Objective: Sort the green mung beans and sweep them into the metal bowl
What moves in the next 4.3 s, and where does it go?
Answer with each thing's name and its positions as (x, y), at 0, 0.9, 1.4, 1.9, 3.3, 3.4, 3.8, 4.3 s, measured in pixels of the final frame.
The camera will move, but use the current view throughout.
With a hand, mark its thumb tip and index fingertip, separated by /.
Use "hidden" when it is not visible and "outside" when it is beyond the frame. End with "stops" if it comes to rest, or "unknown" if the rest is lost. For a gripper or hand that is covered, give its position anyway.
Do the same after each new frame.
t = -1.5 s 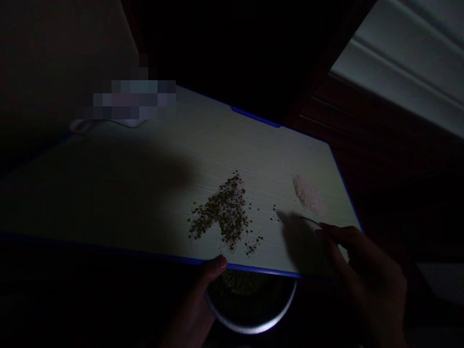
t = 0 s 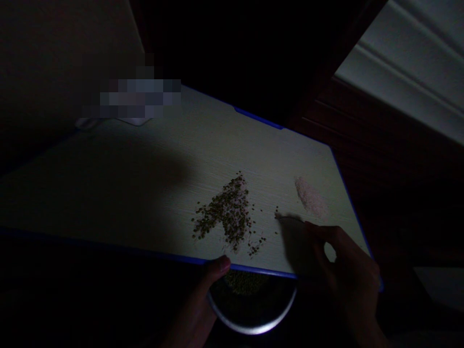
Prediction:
clear plastic protractor: (296, 222) (292, 198) (283, 231) (277, 251) (288, 230) (282, 232) (277, 249) (286, 251)
left hand: (228, 256)/(221, 239) (230, 256)/(225, 239) (229, 258)/(225, 240) (229, 255)/(231, 244) (228, 255)/(229, 244) (229, 255)/(231, 245) (230, 256)/(233, 246) (231, 255)/(231, 242)
right hand: (316, 240)/(306, 233) (311, 208)/(301, 203) (297, 225)/(288, 227) (291, 244)/(281, 244) (307, 233)/(300, 229) (298, 231)/(291, 228) (295, 244)/(288, 247) (302, 251)/(295, 249)

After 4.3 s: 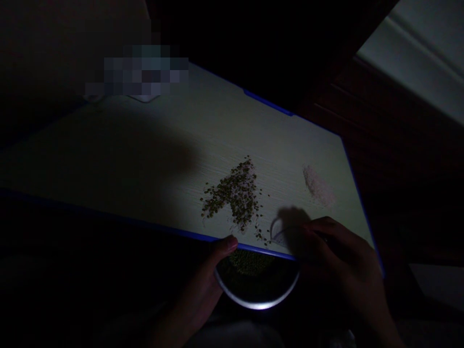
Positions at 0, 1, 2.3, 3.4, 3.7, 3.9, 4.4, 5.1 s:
clear plastic protractor: (291, 235) (290, 247) (290, 233) (283, 241) (277, 245) (280, 236) stops
left hand: (237, 236)/(236, 225) (238, 237)/(233, 230) (235, 238)/(237, 236) stops
right hand: (307, 236)/(301, 233) (307, 245)/(301, 248) (309, 240)/(302, 239) (303, 246)/(296, 246) (295, 247)/(288, 247) (299, 243)/(291, 240) (295, 235)/(286, 235) (296, 237)/(289, 238)

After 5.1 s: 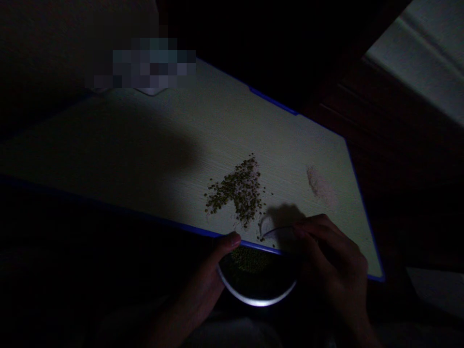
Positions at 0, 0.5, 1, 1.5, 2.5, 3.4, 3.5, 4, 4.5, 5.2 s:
clear plastic protractor: (280, 234) (276, 239) (285, 229) (277, 232) (274, 237) (285, 223) (298, 212) (314, 202) (292, 221) (293, 209)
metal bowl: (257, 276) (257, 275) (257, 275) (257, 275) (257, 275) (258, 275) (258, 275) (258, 276) (246, 273) (247, 274)
left hand: (240, 233)/(241, 230) (241, 234)/(242, 232) (240, 234)/(241, 231) (240, 235)/(240, 234) (241, 234)/(241, 231) (241, 234)/(243, 231) (240, 234)/(242, 232) (237, 234)/(236, 225) (231, 235)/(232, 226) (230, 235)/(230, 224)
right hand: (299, 236)/(292, 236) (296, 237)/(289, 239) (305, 240)/(298, 238) (295, 239)/(287, 238) (294, 244)/(287, 243) (300, 238)/(296, 235) (314, 226)/(311, 223) (324, 216)/(319, 210) (305, 237)/(296, 232) (306, 216)/(299, 210)

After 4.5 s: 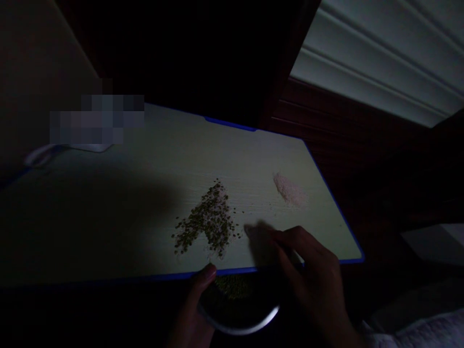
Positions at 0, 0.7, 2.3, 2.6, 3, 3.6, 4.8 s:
clear plastic protractor: (263, 235) (265, 222) (232, 171) (242, 190) (254, 222) (267, 215) (266, 245)
metal bowl: (239, 301) (241, 302) (243, 297) (244, 299) (249, 302) hidden (252, 294)
right hand: (278, 246)/(268, 245) (277, 225)/(270, 221) (246, 165)/(233, 157) (249, 184)/(234, 183) (250, 210)/(240, 212) (266, 209)/(257, 210) (262, 238)/(255, 241)

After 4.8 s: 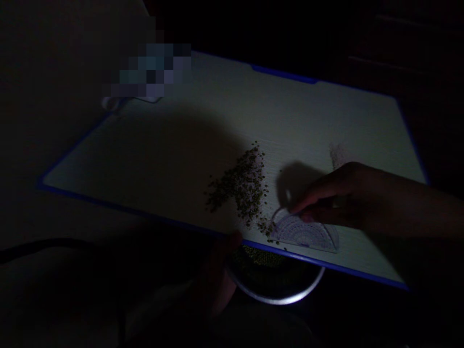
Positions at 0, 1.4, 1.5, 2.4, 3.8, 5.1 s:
clear plastic protractor: (304, 231) (310, 214) (309, 217) (307, 225) (306, 231) (297, 239)
left hand: (244, 228)/(238, 235) (242, 230)/(244, 225) (242, 230)/(245, 224) (243, 231)/(245, 217) (241, 230)/(246, 222) (241, 230)/(250, 225)
right hand: (301, 221)/(290, 221) (315, 211)/(300, 206) (314, 210)/(299, 205) (311, 222)/(295, 216) (308, 227)/(292, 222) (298, 235)/(281, 229)

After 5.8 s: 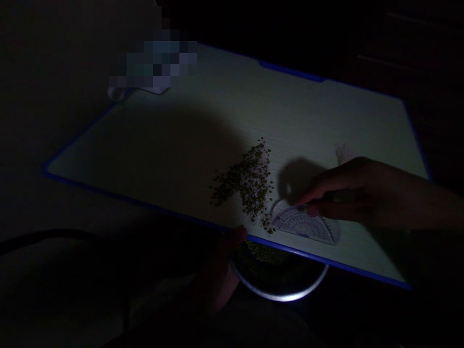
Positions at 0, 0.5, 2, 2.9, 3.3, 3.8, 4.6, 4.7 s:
clear plastic protractor: (306, 223) (306, 223) (301, 218) (299, 234) (304, 214) (305, 214) (302, 239) (301, 236)
right hand: (309, 218)/(294, 213) (308, 220)/(294, 215) (303, 212)/(289, 207) (301, 228)/(285, 225) (306, 207)/(292, 199) (309, 211)/(293, 204) (307, 233)/(290, 228) (304, 228)/(289, 224)

